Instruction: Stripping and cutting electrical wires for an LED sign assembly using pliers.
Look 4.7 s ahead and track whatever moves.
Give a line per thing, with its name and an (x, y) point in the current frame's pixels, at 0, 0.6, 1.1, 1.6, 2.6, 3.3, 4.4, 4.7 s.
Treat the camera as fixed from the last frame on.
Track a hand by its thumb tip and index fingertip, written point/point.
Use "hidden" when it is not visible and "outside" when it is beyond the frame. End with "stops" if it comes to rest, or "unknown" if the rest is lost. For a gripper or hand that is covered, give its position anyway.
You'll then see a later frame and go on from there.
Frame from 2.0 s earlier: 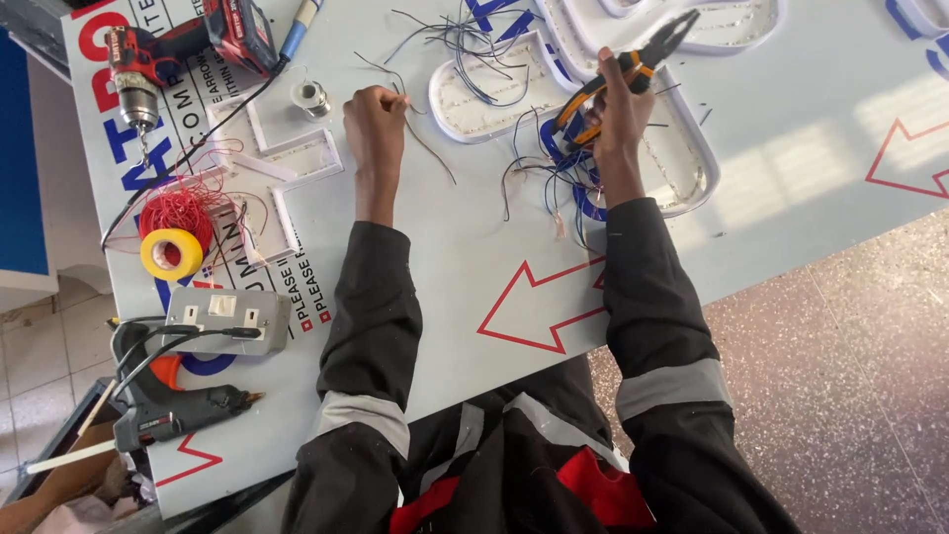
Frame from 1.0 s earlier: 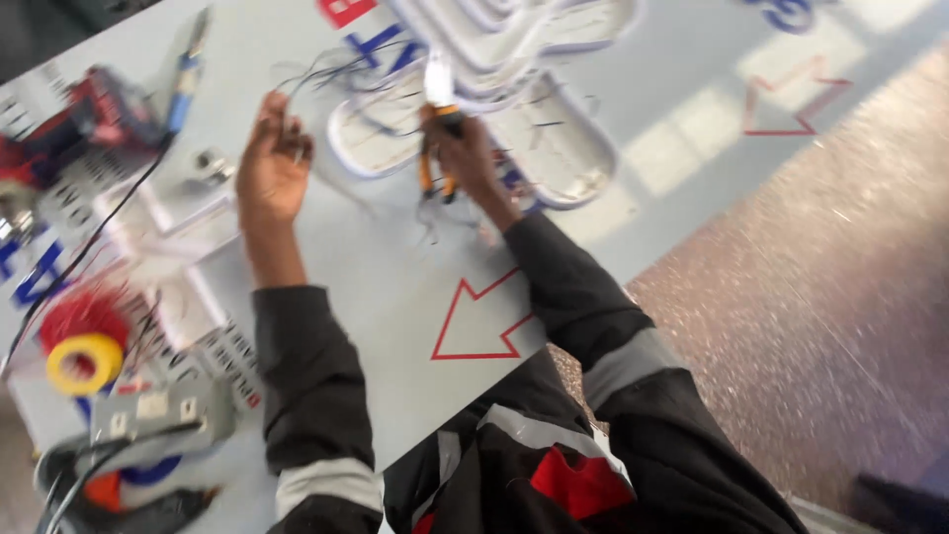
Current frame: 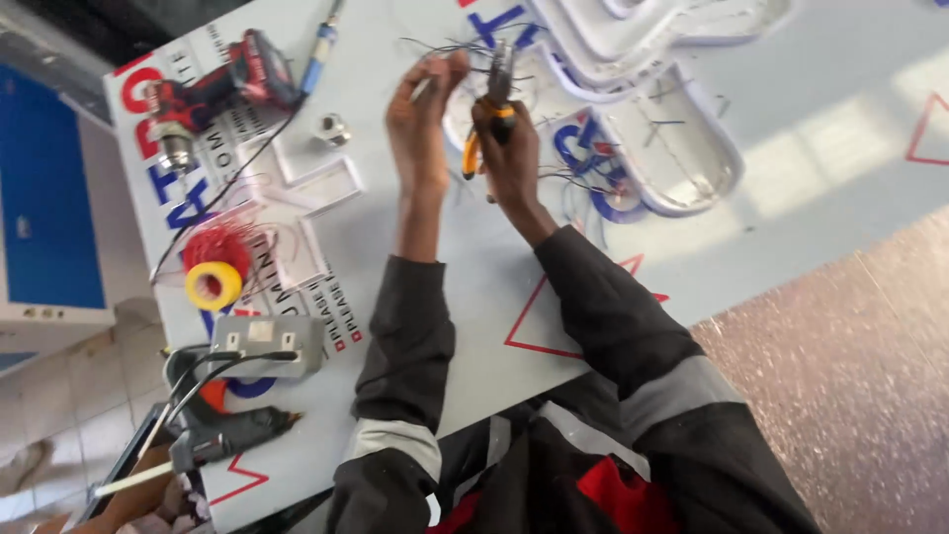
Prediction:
orange and black pliers: (497, 111) (490, 110) (489, 112) (485, 110) (573, 39) (517, 93) (517, 96) (520, 103)
short black wire: (442, 62) (466, 79) (468, 80) (460, 76) (401, 36) (461, 70) (480, 77) (468, 78)
left hand: (445, 67)/(441, 62) (466, 75)/(470, 74) (469, 82)/(471, 69) (461, 82)/(461, 77) (447, 95)/(465, 106) (450, 59)/(454, 62) (486, 89)/(485, 90) (468, 102)/(470, 83)
right hand: (474, 114)/(478, 125) (468, 105)/(473, 116) (467, 110)/(472, 118) (466, 112)/(474, 124) (538, 21)/(548, 57) (492, 92)/(497, 104) (497, 93)/(504, 100) (491, 111)/(504, 123)

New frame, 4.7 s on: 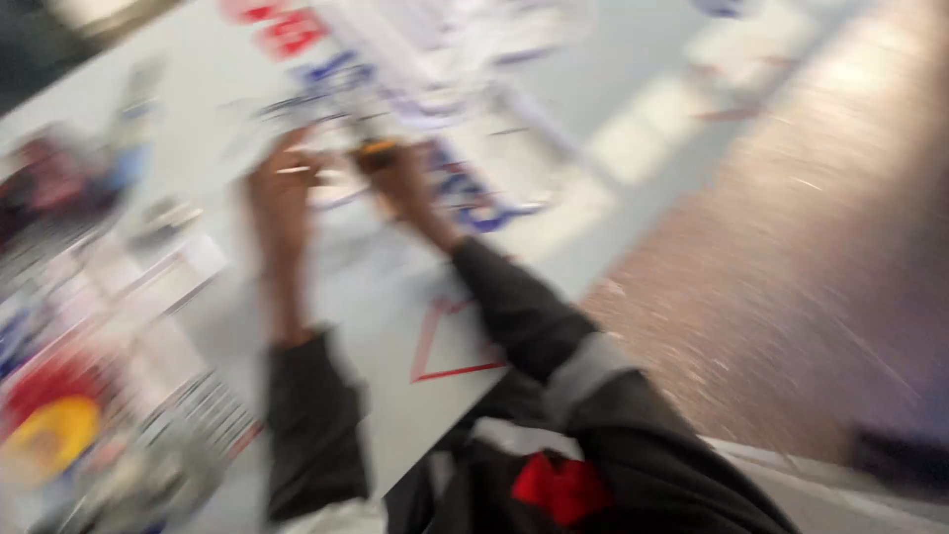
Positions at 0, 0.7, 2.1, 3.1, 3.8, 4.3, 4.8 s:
orange and black pliers: (374, 150) (357, 180) (488, 112) (415, 119) (344, 177) (333, 185) (341, 173)
short black wire: (305, 140) (264, 149) (375, 176) hidden hidden hidden hidden
short dark gray wire: (249, 193) (249, 193) (249, 193) (238, 250) (232, 172) (258, 173) (280, 169)
left hand: (314, 162)/(312, 143) (295, 157)/(305, 164) (379, 183)/(365, 176) (212, 192)/(216, 192) (235, 170)/(237, 154) (233, 147)/(248, 153) (261, 157)/(270, 142)
right hand: (347, 163)/(364, 172) (335, 188)/(344, 190) (472, 99)/(475, 111) (402, 116)/(397, 130) (323, 182)/(320, 162) (310, 190)/(316, 193) (316, 176)/(322, 179)

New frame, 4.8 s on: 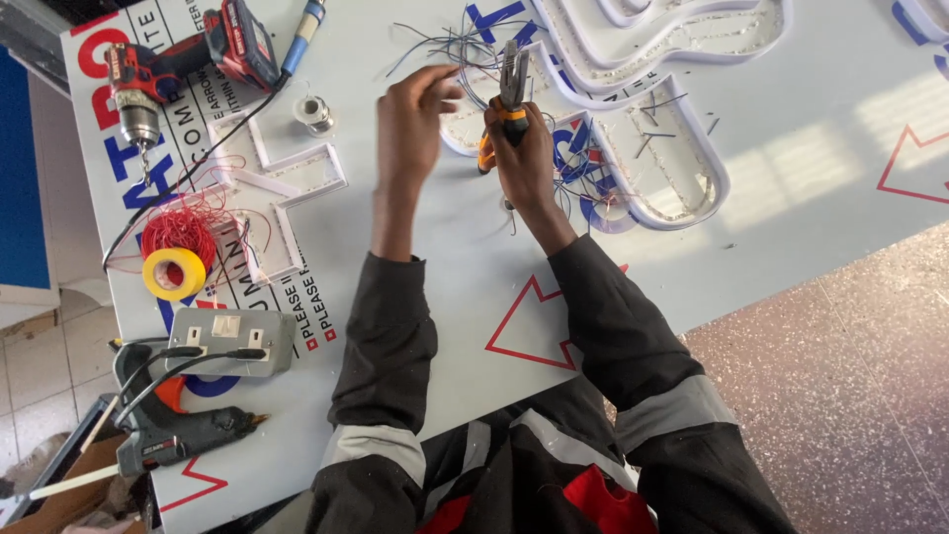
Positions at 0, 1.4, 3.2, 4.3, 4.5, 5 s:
orange and black pliers: (510, 114) (517, 108) (705, 98) (660, 100) (651, 100) (553, 100)
short blue wire: (472, 96) (472, 96) (472, 96) (472, 96) (491, 86) (446, 53)
left hand: (447, 75)/(458, 62) (422, 84)/(441, 88) (617, 218)/(628, 217) (499, 123)/(503, 98) (502, 116)/(503, 114) (428, 38)/(431, 36)
right hand: (488, 110)/(488, 114) (495, 106)/(498, 111) (683, 71)/(685, 92) (647, 77)/(645, 97) (636, 78)/(634, 98) (541, 87)/(530, 99)

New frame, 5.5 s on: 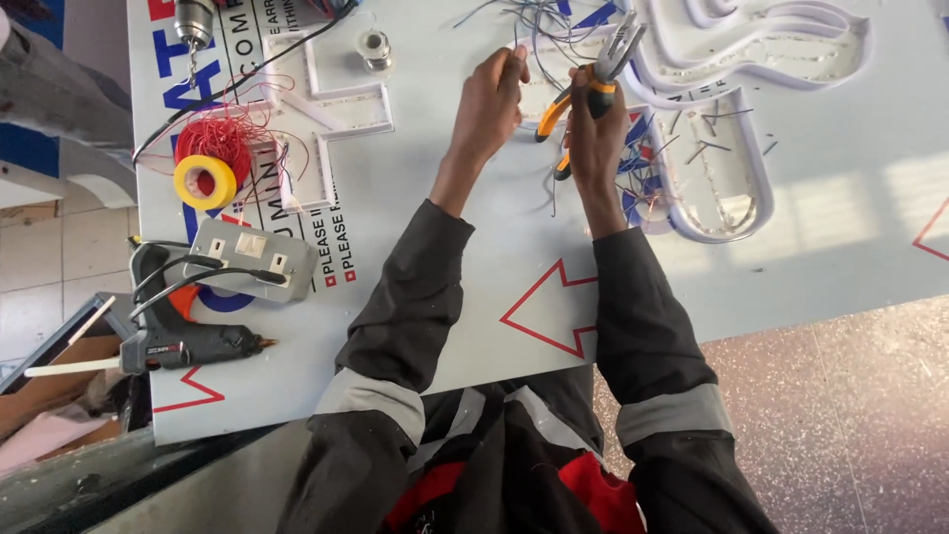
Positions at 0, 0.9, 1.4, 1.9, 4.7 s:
orange and black pliers: (596, 89) (595, 89) (579, 93) (577, 96) (596, 118)
short blue wire: (517, 44) (646, 82) (678, 58) (635, 74) (518, 70)
left hand: (513, 57)/(523, 83) (560, 46)/(570, 67) (560, 61)/(554, 76) (560, 70)/(557, 81) (656, 100)/(699, 87)
right hand: (579, 74)/(572, 79) (573, 80)/(568, 82) (556, 89)/(553, 92) (553, 93)/(552, 90) (684, 12)/(721, 36)

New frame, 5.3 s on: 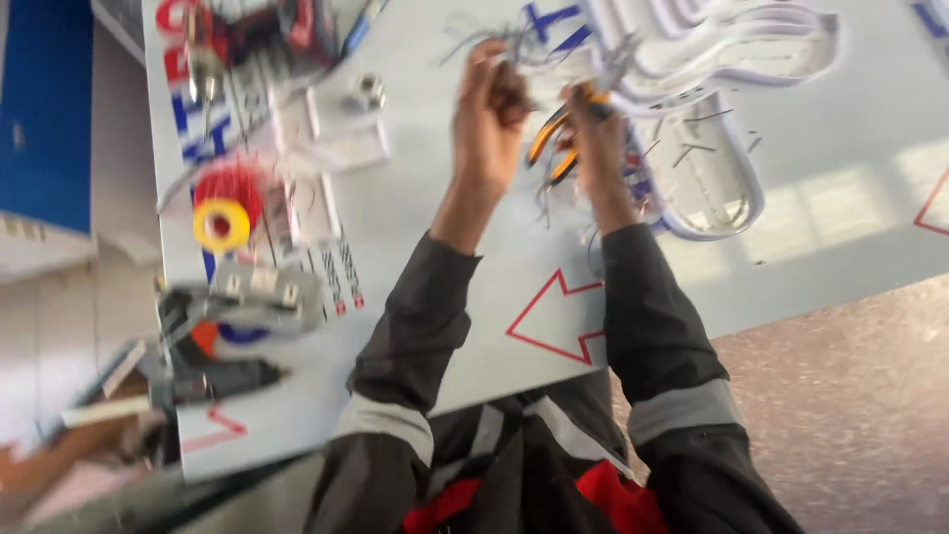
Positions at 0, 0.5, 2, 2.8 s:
orange and black pliers: (586, 104) (555, 108) (541, 131) (601, 82)
short blue wire: (507, 71) (516, 70) (546, 73) (480, 62)
left hand: (497, 58)/(498, 53) (500, 51)/(531, 60) (554, 84)/(569, 82) (443, 49)/(463, 56)
right hand: (571, 87)/(562, 101) (529, 102)/(535, 127) (520, 147)/(528, 141) (576, 70)/(567, 89)

